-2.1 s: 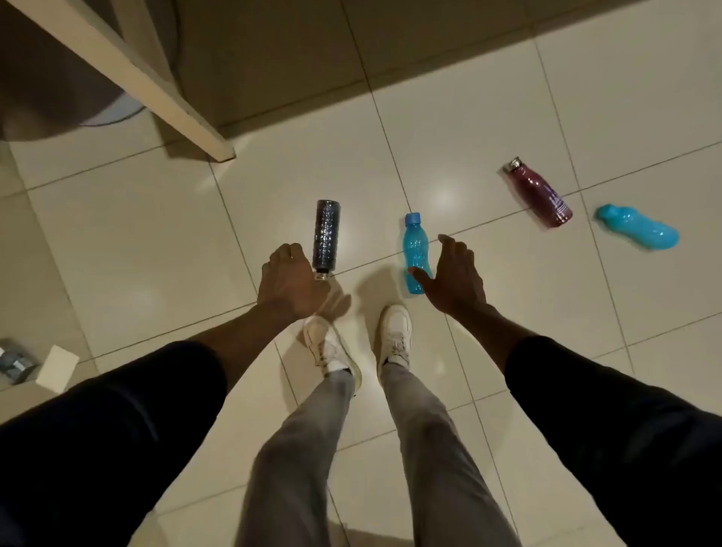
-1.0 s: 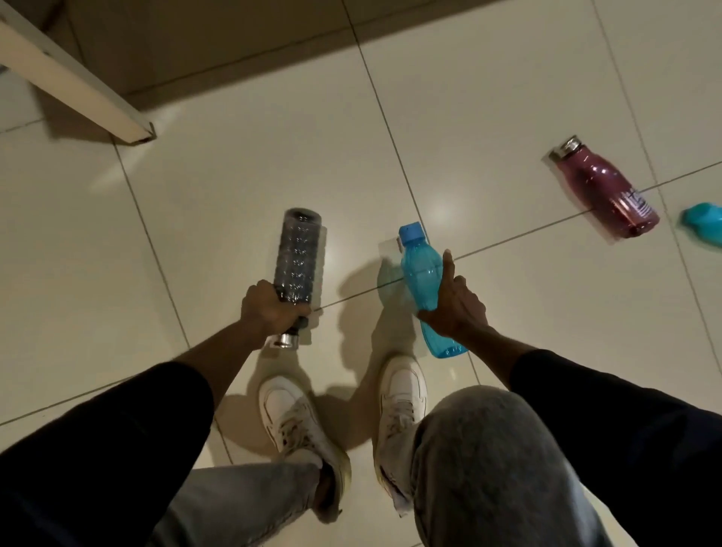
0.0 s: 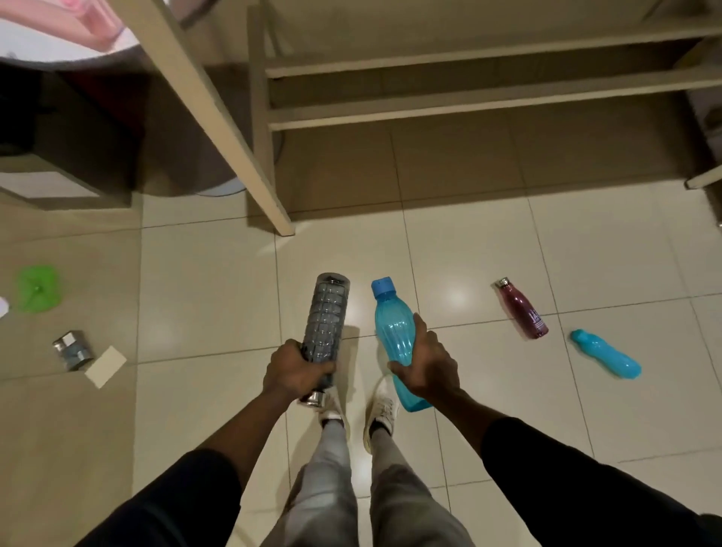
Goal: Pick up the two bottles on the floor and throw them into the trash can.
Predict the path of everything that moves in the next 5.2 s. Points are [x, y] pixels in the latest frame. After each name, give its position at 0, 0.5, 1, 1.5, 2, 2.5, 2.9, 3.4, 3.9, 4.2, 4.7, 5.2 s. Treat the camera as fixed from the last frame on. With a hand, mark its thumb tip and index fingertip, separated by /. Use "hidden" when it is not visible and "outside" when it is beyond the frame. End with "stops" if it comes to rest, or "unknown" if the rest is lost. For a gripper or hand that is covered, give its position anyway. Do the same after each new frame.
dark gray textured bottle with steel cap: [324, 334] [241, 365] [132, 364] [50, 332] outside outside outside outside [33, 167] [57, 166] [70, 159] [70, 159]
translucent teal bottle with blue cap: [399, 344] [330, 342] [230, 322] [148, 284] [86, 239] [64, 192] [57, 172] [82, 171] [108, 180] [120, 172] stops
left hand: [338, 367]/[308, 355] [253, 400]/[220, 404] [90, 405]/[81, 404] outside outside outside outside outside outside outside outside outside
right hand: [388, 362]/[418, 316] [312, 375]/[327, 317] [156, 356]/[170, 297] [22, 310]/[37, 253] outside outside outside outside outside outside/[2, 85] outside outside

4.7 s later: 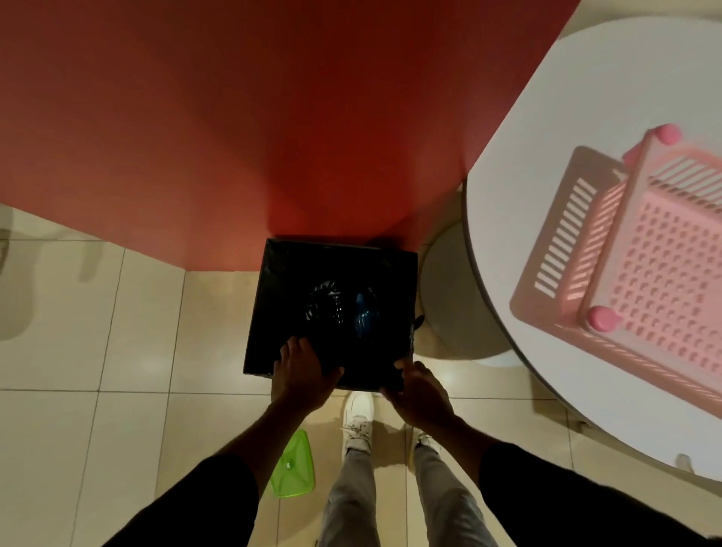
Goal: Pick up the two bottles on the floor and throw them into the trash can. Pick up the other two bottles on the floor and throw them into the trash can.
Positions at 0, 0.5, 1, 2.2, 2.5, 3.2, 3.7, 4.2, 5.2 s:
left hand: [342, 364]/[306, 336] [374, 442]/[365, 366] [480, 545]/[520, 453] outside outside outside outside outside outside
right hand: [382, 385]/[396, 363] [435, 421]/[468, 385] outside outside outside outside outside outside outside

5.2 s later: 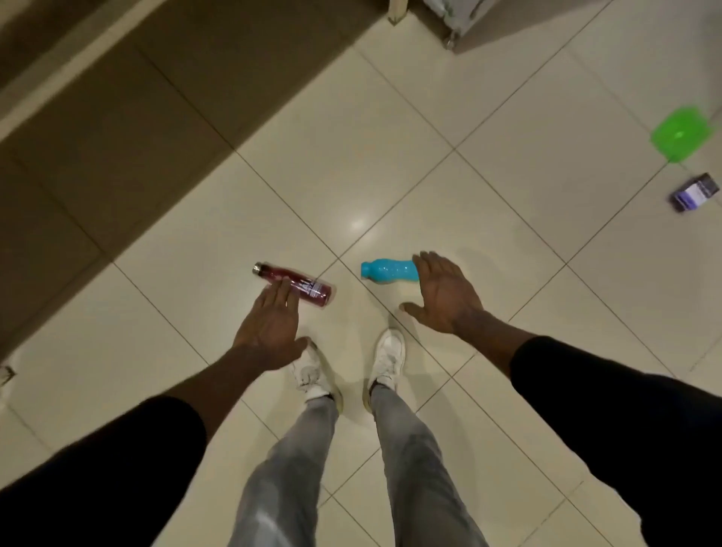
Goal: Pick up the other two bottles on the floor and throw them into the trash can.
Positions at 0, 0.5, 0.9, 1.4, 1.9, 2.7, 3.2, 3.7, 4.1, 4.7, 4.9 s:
maroon bottle with steel cap: [294, 283] [294, 283] [288, 284] [281, 306] [243, 324] outside outside outside outside outside outside
opaque turquoise bottle: [400, 271] [400, 271] [398, 267] [389, 285] [354, 288] [145, 367] outside outside outside outside outside
left hand: [312, 332]/[290, 280] [309, 307]/[309, 274] [293, 297]/[300, 279] [302, 319]/[297, 288] [279, 334]/[252, 294] outside outside outside outside outside outside
right hand: [401, 304]/[418, 255] [397, 292]/[403, 259] [405, 287]/[401, 260] [395, 305]/[397, 277] [359, 320]/[368, 275] [131, 439]/[106, 367] outside outside outside outside outside

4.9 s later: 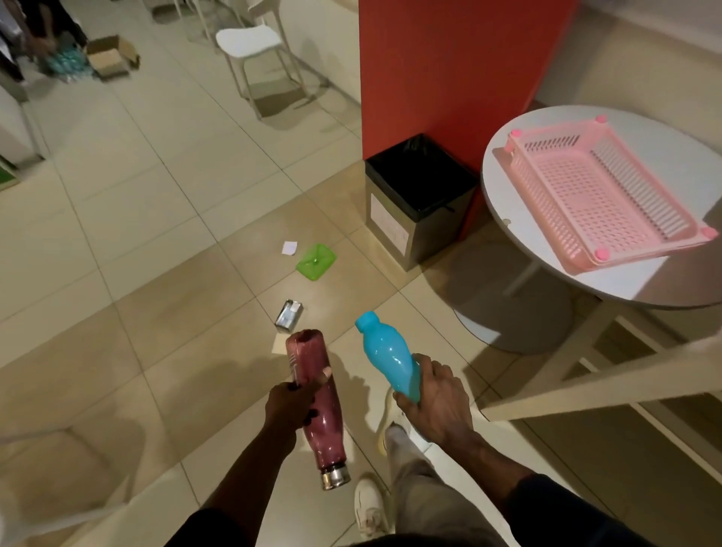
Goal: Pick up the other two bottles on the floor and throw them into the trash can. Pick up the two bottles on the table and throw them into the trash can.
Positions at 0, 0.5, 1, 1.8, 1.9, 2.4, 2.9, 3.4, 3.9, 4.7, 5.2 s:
maroon bottle with steel cap: [319, 406] [310, 278] [307, 198] [368, 146] [377, 145] [397, 147] [416, 143] hidden hidden hidden hidden
opaque turquoise bottle: [398, 368] [379, 306] [379, 266] [410, 239] [414, 239] [426, 245] [421, 224] [409, 201] [409, 201] [409, 201] hidden
left hand: [329, 373]/[316, 387] [318, 255]/[308, 268] [320, 177]/[310, 192] [385, 127]/[370, 146] [391, 130]/[378, 146] [416, 134]/[400, 146] [420, 142]/[404, 141] [395, 148]/[409, 136] [409, 160]/[442, 153] [420, 297]/[477, 305] [461, 410]/[529, 442]
right hand: [393, 389]/[413, 356] [367, 263]/[386, 247] [355, 197]/[377, 188] [408, 147]/[429, 155] [414, 147]/[435, 154] [430, 156]/[448, 167] [426, 154]/[441, 158] [409, 147]/[438, 154] [425, 152]/[455, 177] [425, 312]/[444, 363] [459, 437]/[475, 501]

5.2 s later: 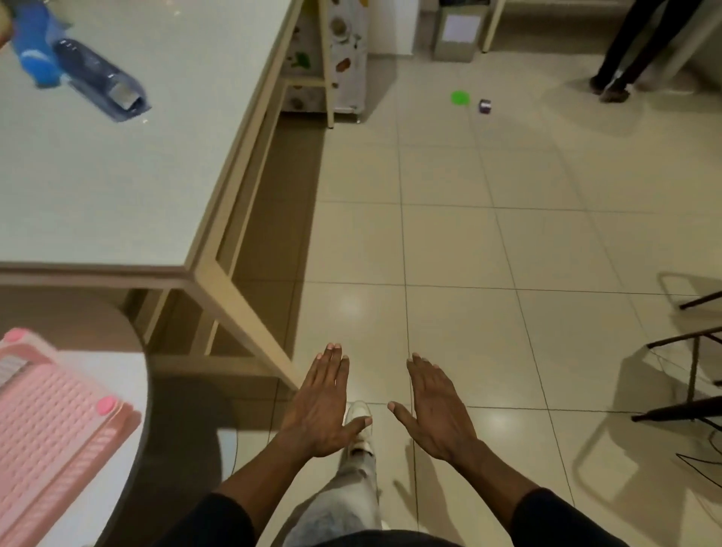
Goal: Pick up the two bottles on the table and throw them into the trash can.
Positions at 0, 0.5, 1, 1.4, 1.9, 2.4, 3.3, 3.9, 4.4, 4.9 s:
purple-blue textured bottle with steel cap: [99, 78] [99, 78] [99, 78] [99, 78] [99, 78] [99, 78] [79, 83] [76, 77] [141, 56] [277, 80]
blue square bottle with white-banded cap: [36, 47] [36, 47] [36, 47] [36, 47] [36, 47] [36, 47] [33, 46] [30, 23] [102, 3] [203, 40]
left hand: [375, 408]/[346, 349] [392, 279]/[368, 240] [392, 202]/[356, 181] [371, 147]/[330, 129] [280, 66]/[239, 36] [164, 66]/[101, 45] [99, 64]/[62, 70] [96, 57]/[56, 64] [159, 43]/[127, 41] [268, 49]/[270, 70]
right hand: [395, 392]/[414, 353] [412, 265]/[430, 242] [399, 182]/[403, 166] [361, 119]/[358, 101] [277, 36]/[268, 13] [186, 15]/outside [61, 45]/outside [30, 21]/outside outside [217, 20]/[174, 24]

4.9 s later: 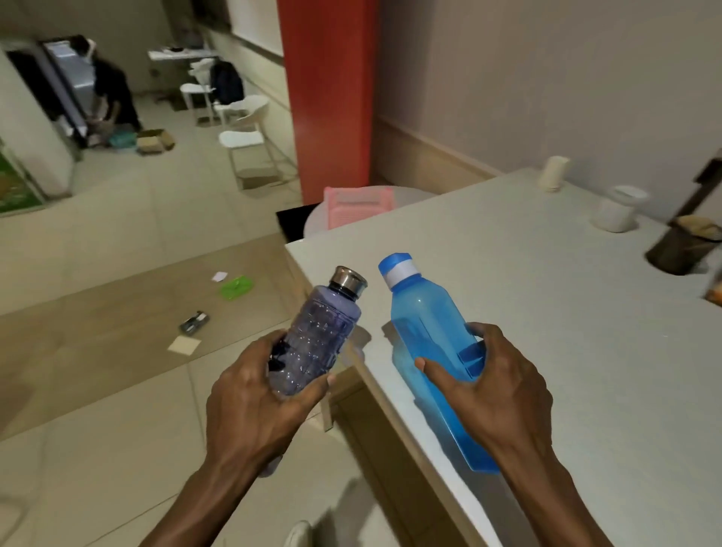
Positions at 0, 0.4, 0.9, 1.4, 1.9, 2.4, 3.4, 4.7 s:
purple-blue textured bottle with steel cap: [303, 361] [193, 370] [150, 349] [175, 307] [191, 288] [216, 240] [269, 229] [315, 245]
blue square bottle with white-banded cap: [444, 360] [310, 354] [242, 360] [251, 304] [260, 277] [265, 244] [309, 237] [318, 250]
left hand: [334, 377]/[293, 333] [189, 377]/[159, 344] [129, 337]/[112, 312] [168, 278]/[155, 271] [190, 247]/[176, 243] [208, 201]/[201, 202] [276, 187]/[268, 187] [286, 203]/[298, 199]
right hand: [423, 359]/[464, 327] [254, 349]/[300, 322] [170, 335]/[223, 326] [208, 269]/[240, 270] [224, 237]/[247, 236] [232, 202]/[253, 203] [299, 190]/[304, 194] [295, 203]/[309, 211]

